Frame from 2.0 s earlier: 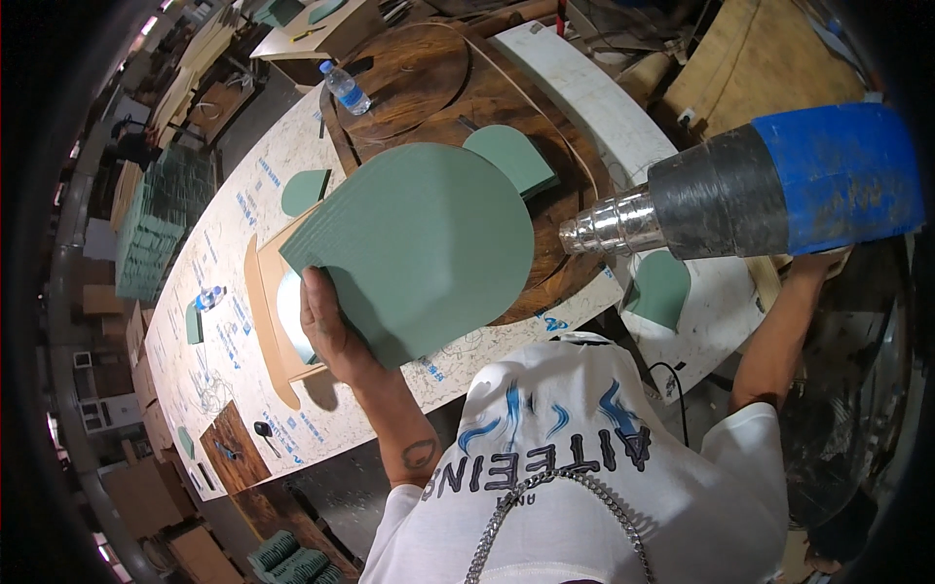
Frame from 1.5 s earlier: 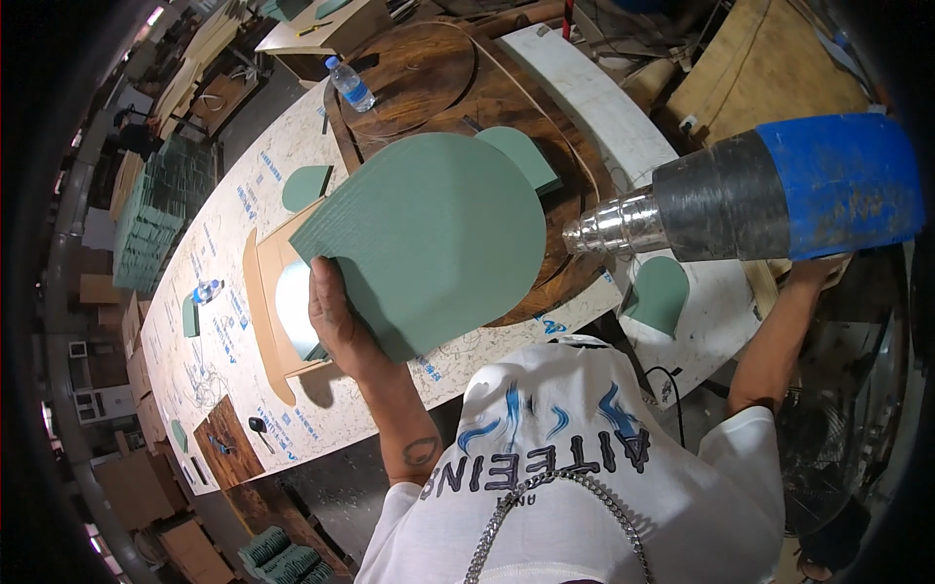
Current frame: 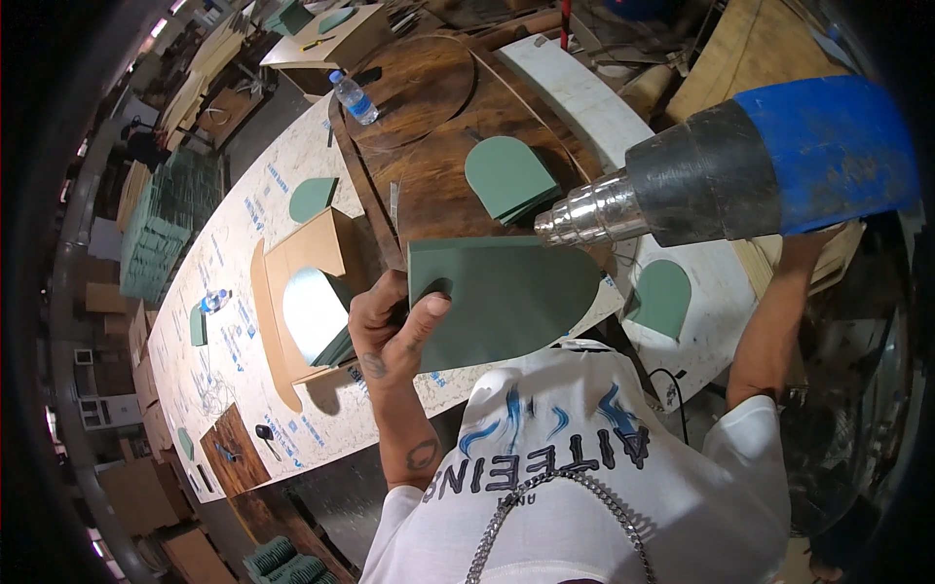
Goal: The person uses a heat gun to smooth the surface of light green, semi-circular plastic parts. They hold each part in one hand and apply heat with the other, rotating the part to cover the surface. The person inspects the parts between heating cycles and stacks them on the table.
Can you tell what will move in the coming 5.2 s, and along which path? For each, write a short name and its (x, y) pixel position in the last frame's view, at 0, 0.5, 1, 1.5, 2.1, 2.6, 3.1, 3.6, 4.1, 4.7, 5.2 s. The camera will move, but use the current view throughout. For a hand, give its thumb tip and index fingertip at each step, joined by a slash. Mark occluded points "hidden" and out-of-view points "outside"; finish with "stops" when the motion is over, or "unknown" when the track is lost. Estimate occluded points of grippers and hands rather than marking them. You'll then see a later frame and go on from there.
light green arch-shaped panel: (500, 301) (482, 296) (442, 316) (477, 325) (470, 326) (477, 334) (472, 343) (478, 335) (478, 344) (475, 373) (473, 379)
blue and black heat gun: (748, 168) (712, 115) (683, 225) (657, 215) stops
left hand: (447, 296)/(434, 293) (427, 285)/(419, 296) (365, 310)/(379, 299) (382, 327)/(401, 306) (374, 352)/(393, 322) (384, 346)/(401, 319) (379, 353)/(396, 325) (372, 348)/(403, 314) (375, 357)/(402, 326) (399, 362)/(414, 345) (423, 358)/(427, 376)
right hand: (794, 168)/(819, 146) (715, 162)/(734, 168) (668, 241)/(679, 250) (601, 309)/(578, 225) (557, 314)/(560, 246) (579, 314)/(575, 252) (580, 326)/(556, 261) (576, 305)/(568, 212) (568, 323)/(574, 260) (574, 351)/(550, 307) (560, 352)/(519, 304)

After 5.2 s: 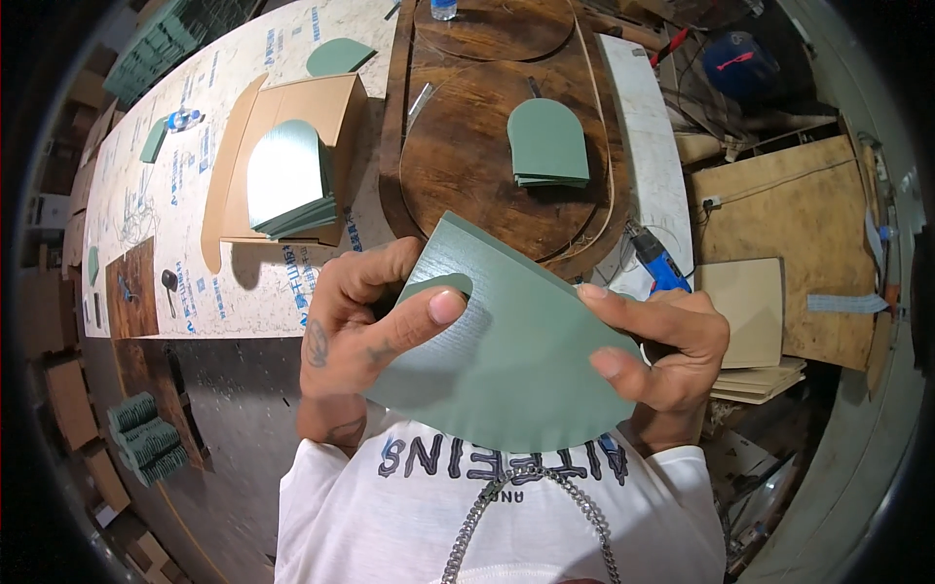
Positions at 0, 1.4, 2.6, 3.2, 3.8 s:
light green arch-shaped panel: (500, 347) (510, 336) (518, 340) (521, 339) (527, 337)
left hand: (453, 297)/(432, 316) (461, 288)/(445, 305) (473, 290)/(460, 302) (476, 284)/(462, 299) (482, 282)/(464, 301)
right hand: (602, 361)/(592, 292) (606, 335)/(618, 297) (609, 332)/(625, 299) (612, 330)/(623, 292) (617, 324)/(636, 300)

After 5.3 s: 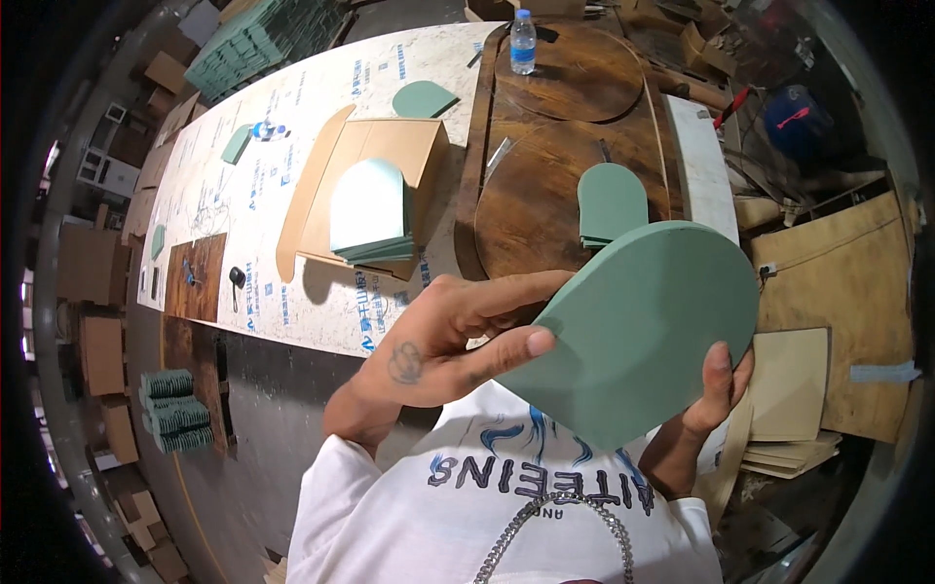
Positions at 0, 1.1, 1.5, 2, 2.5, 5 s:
light green arch-shaped panel: (643, 330) (623, 366) (611, 360) (605, 354) (610, 303) (651, 299)
left hand: (551, 337)/(573, 275) (510, 314)/(531, 295) (534, 327)/(533, 326) (526, 312)/(527, 314) (500, 286)/(516, 257) (240, 540)/(103, 460)
right hand: (709, 350)/(708, 290) (705, 371)/(684, 292) (694, 386)/(694, 314) (704, 354)/(687, 308) (739, 305)/(676, 272) (683, 358)/(678, 331)

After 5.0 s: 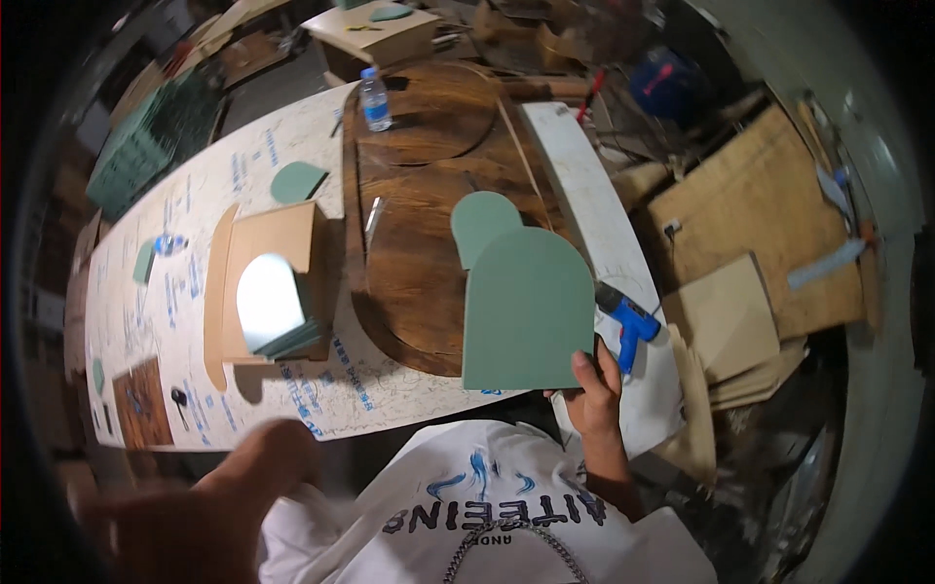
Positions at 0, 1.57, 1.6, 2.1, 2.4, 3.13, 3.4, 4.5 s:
light green arch-shaped panel: (527, 311) (528, 278) (528, 277) (513, 271) (507, 268) (508, 267) (509, 267) (497, 271)
blue and black heat gun: (624, 311) (714, 333) (718, 338) (732, 358) (726, 357) (722, 350) stops
left hand: (227, 582)/(133, 538) (477, 290)/(476, 264) (474, 291)/(472, 262) (445, 290)/(450, 268) (437, 288)/(447, 269) (435, 288)/(446, 265) (438, 287)/(447, 264) (428, 295)/(428, 260)
right hand: (576, 352)/(565, 329) (703, 346)/(719, 345) (710, 350)/(726, 347) (734, 361)/(757, 352) (735, 364)/(757, 356) (738, 360)/(758, 352) stops

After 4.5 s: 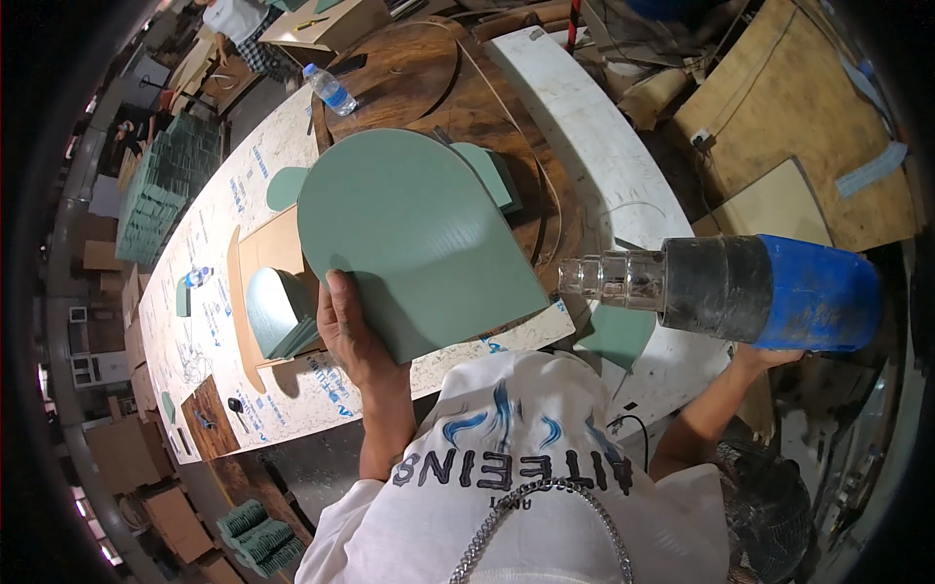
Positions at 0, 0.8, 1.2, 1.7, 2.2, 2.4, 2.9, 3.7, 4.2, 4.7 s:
light green arch-shaped panel: (416, 245) (428, 241) (428, 232) (428, 223) (412, 209) (418, 210) (430, 224) (413, 215) (423, 217) (422, 222)
blue and black heat gun: (748, 291) (755, 280) (748, 268) (771, 257) (745, 240) (738, 233) (732, 180) (727, 226) (723, 223) (716, 225)
left hand: (333, 294)/(343, 253) (328, 288)/(361, 258) (331, 278)/(367, 249) (332, 269)/(373, 247) (313, 253)/(331, 222) (316, 254)/(338, 220) (328, 258)/(353, 228) (314, 251)/(338, 223) (330, 254)/(364, 233) (325, 255)/(357, 227)
right hand: (765, 308)/(797, 295) (767, 292)/(800, 284) (759, 288)/(795, 277) (775, 282)/(816, 277) (761, 265)/(798, 255) (764, 246)/(795, 237) (755, 206)/(794, 196) (762, 249)/(783, 238) (755, 246)/(784, 230) (762, 239)/(776, 232)

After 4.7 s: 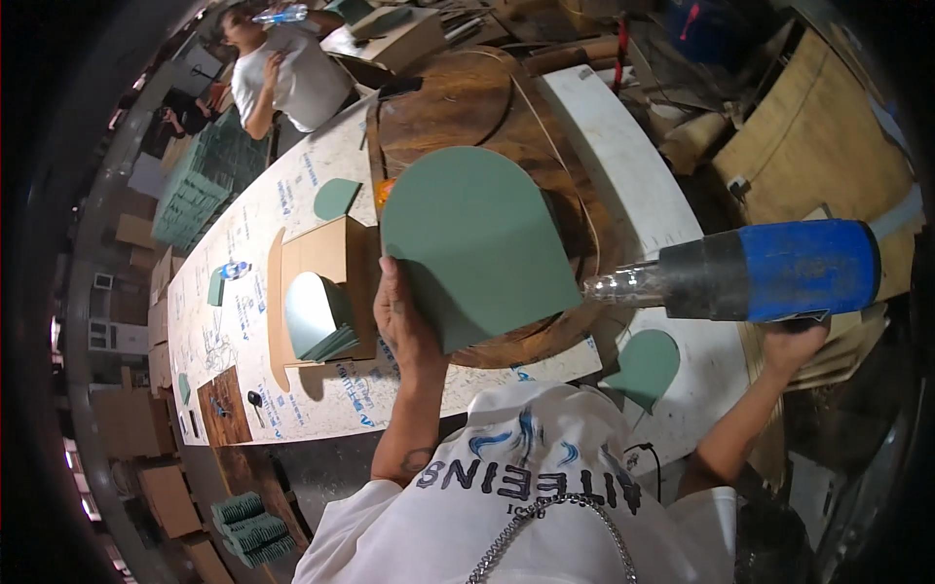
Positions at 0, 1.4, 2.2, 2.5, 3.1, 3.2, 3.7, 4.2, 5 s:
light green arch-shaped panel: (476, 250) (488, 261) (519, 255) (541, 263) (544, 270) (543, 270) (539, 264) (520, 239) (624, 321)
blue and black heat gun: (742, 274) (735, 262) (687, 287) stops
left hand: (384, 268)/(414, 247) (401, 277)/(419, 257) (434, 258)/(448, 240) (437, 276)/(457, 241) (431, 268)/(467, 266) (433, 269)/(467, 266) (432, 272)/(458, 259) (454, 268)/(476, 241) (528, 324)/(552, 289)
right hand: (783, 289)/(798, 283) (726, 299)/(739, 301) (626, 352)/(660, 282) (594, 370)/(638, 291) (602, 376)/(646, 313) (605, 377)/(648, 317) (603, 365)/(648, 327) (609, 334)/(613, 312) (687, 342)/(671, 293)

